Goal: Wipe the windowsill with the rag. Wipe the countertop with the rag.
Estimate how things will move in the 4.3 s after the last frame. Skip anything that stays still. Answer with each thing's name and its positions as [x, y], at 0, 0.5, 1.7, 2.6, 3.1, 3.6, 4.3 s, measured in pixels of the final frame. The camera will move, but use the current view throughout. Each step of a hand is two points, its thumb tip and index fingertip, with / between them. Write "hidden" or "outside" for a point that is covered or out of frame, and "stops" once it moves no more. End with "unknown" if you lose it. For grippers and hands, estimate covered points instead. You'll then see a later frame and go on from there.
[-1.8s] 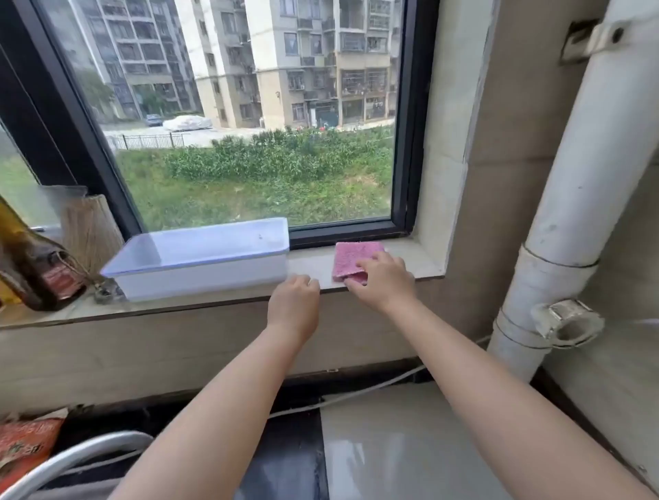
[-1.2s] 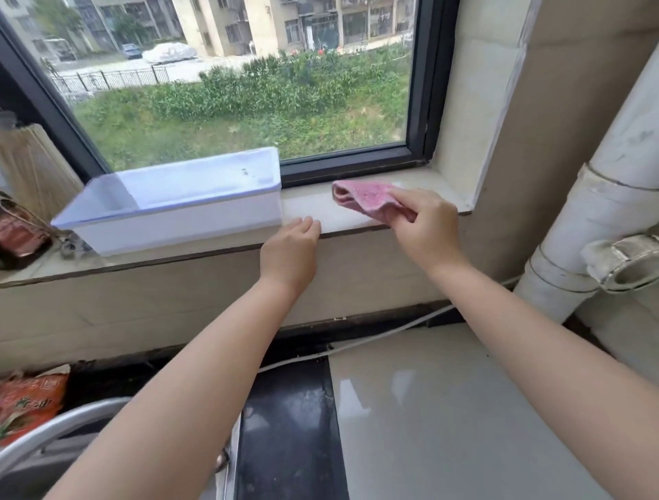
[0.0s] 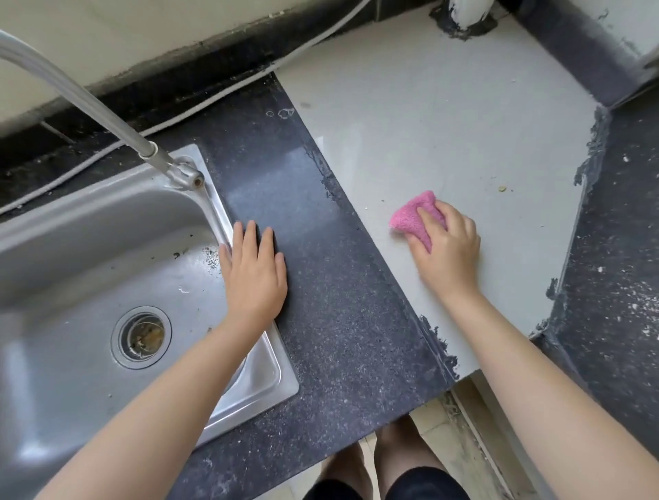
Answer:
pink rag: [417, 219] [317, 284] [374, 203] [448, 291] [409, 321] [449, 247] [291, 189]
left hand: [276, 250]/[264, 230] [273, 255]/[264, 248] [268, 261]/[267, 249] [318, 263]/[310, 246] [342, 249]/[327, 236] [336, 251]/[328, 238] [237, 214]/[237, 213]
right hand: [407, 235]/[417, 221] [325, 301]/[317, 284] [368, 218]/[369, 198] [445, 313]/[437, 279] [419, 345]/[399, 313] [455, 269]/[451, 238] [303, 207]/[287, 192]

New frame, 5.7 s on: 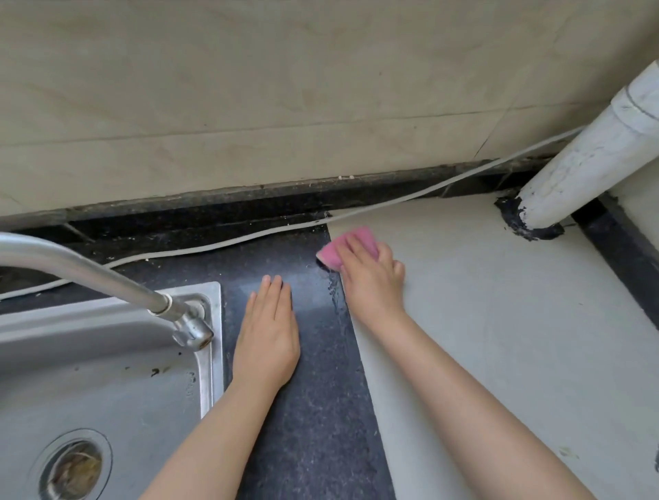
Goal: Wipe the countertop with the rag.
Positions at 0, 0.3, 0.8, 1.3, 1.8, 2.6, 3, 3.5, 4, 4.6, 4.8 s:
pink rag: [347, 249] [443, 241] [477, 212] [497, 287] [458, 212] [530, 282] [598, 248] [576, 346] [599, 359] [643, 404] outside
left hand: [286, 312]/[278, 297] [288, 312]/[274, 295] [390, 278]/[372, 276] [409, 286]/[390, 276] [409, 284]/[390, 271] [412, 283]/[392, 270] [422, 290]/[402, 273] [423, 291]/[403, 274] [420, 290]/[403, 272] [488, 335]/[459, 322] [477, 334]/[450, 324]
right hand: [346, 258]/[340, 234] [433, 251]/[436, 226] [479, 220]/[465, 208] [516, 307]/[496, 296] [476, 227]/[456, 209] [557, 303]/[525, 282] [625, 269]/[591, 247] [604, 364]/[563, 336] [614, 385]/[587, 344] outside/[623, 397] outside/[637, 405]

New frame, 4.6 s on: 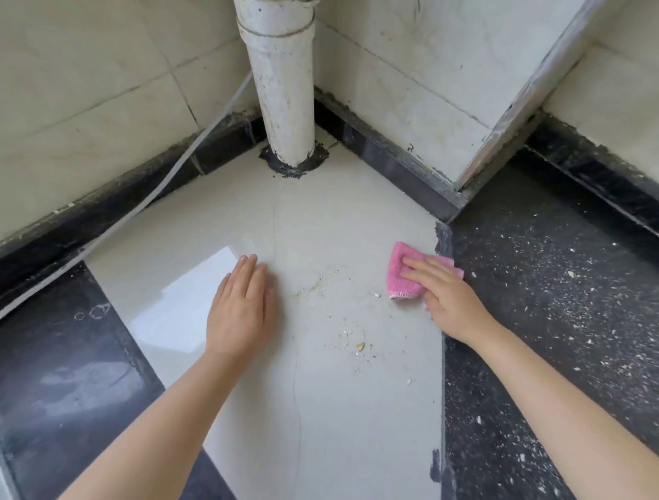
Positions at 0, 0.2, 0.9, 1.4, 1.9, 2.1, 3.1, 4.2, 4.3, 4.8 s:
pink rag: [412, 272] [405, 281] [371, 250] [330, 314] [275, 279] [328, 345] [310, 340] [328, 392] [363, 388] [388, 404]
left hand: [266, 287]/[258, 284] [258, 291]/[250, 290] [214, 303]/[210, 297] [213, 301]/[212, 293] [211, 299]/[212, 293] [211, 300]/[212, 293] [209, 301]/[212, 290] [253, 361]/[258, 346] [252, 360]/[257, 336] [253, 357]/[255, 329]
right hand: [426, 288]/[401, 274] [422, 300]/[393, 280] [388, 267]/[371, 249] [356, 321]/[321, 324] [300, 284]/[271, 286] [349, 328]/[314, 349] [344, 350]/[322, 334] [331, 431]/[322, 395] [365, 427]/[358, 390] [401, 425]/[387, 399]

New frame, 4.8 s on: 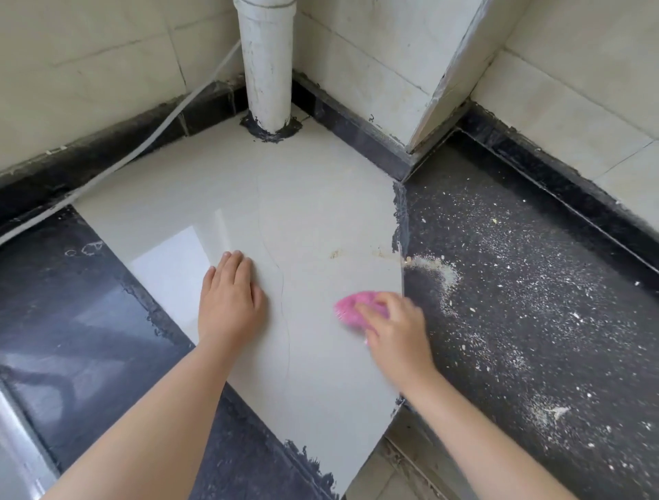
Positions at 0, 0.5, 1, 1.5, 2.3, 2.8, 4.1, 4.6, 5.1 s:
pink rag: [360, 310] [374, 305] [439, 300] [424, 312] [403, 261] [387, 248] [417, 256] [400, 232] [425, 240]
left hand: [244, 283]/[243, 263] [249, 285]/[243, 263] [250, 285]/[242, 266] [251, 286]/[244, 277] [251, 284]/[244, 278] [251, 282]/[244, 273] [346, 251]/[335, 241] [344, 257]/[339, 244] [343, 257]/[337, 240]
right hand: [371, 324]/[359, 307] [382, 321]/[373, 293] [443, 306]/[429, 294] [429, 338]/[426, 312] [401, 283]/[399, 255] [393, 270]/[390, 254] [427, 251]/[399, 256] [419, 237]/[391, 232] [446, 255]/[418, 245]

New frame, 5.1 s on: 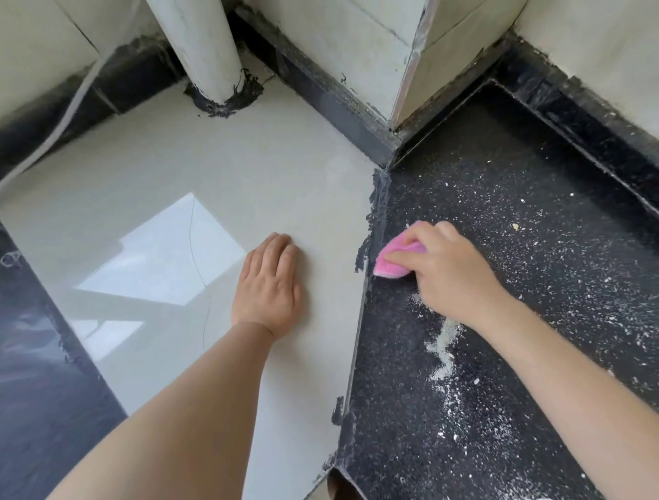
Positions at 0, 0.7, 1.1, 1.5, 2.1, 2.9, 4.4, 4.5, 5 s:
pink rag: [399, 258] [361, 273] [421, 211] [392, 251] [394, 214] [441, 264] [514, 196] [498, 141] [482, 251]
left hand: [287, 277]/[289, 250] [289, 277]/[289, 247] [287, 277]/[289, 247] [288, 277]/[290, 248] [286, 276]/[289, 250] [290, 279]/[288, 256] [337, 194]/[337, 167] [336, 195]/[336, 171] [338, 195]/[334, 185]
right hand: [426, 280]/[389, 264] [372, 280]/[339, 270] [444, 224]/[405, 214] [413, 258]/[372, 252] [414, 230]/[373, 215] [468, 262]/[415, 267] [534, 201]/[489, 186] [515, 147]/[476, 131] [495, 254]/[453, 264]

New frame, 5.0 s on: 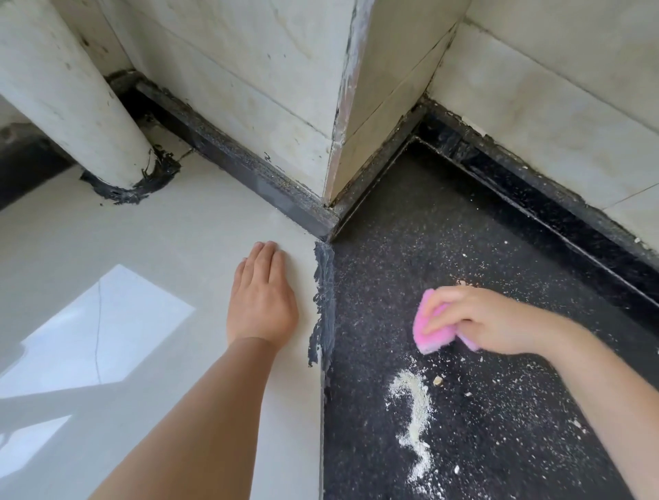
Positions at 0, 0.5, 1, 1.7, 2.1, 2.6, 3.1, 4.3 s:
pink rag: [437, 322] [421, 219] [440, 199] [398, 191] [465, 198] [453, 221] [426, 316] [527, 276]
right hand: [449, 321]/[411, 342] [439, 232]/[410, 221] [461, 205]/[425, 197] [399, 203]/[390, 191] [460, 211]/[467, 190] [458, 229]/[451, 212] [445, 318]/[407, 303] [547, 301]/[518, 276]

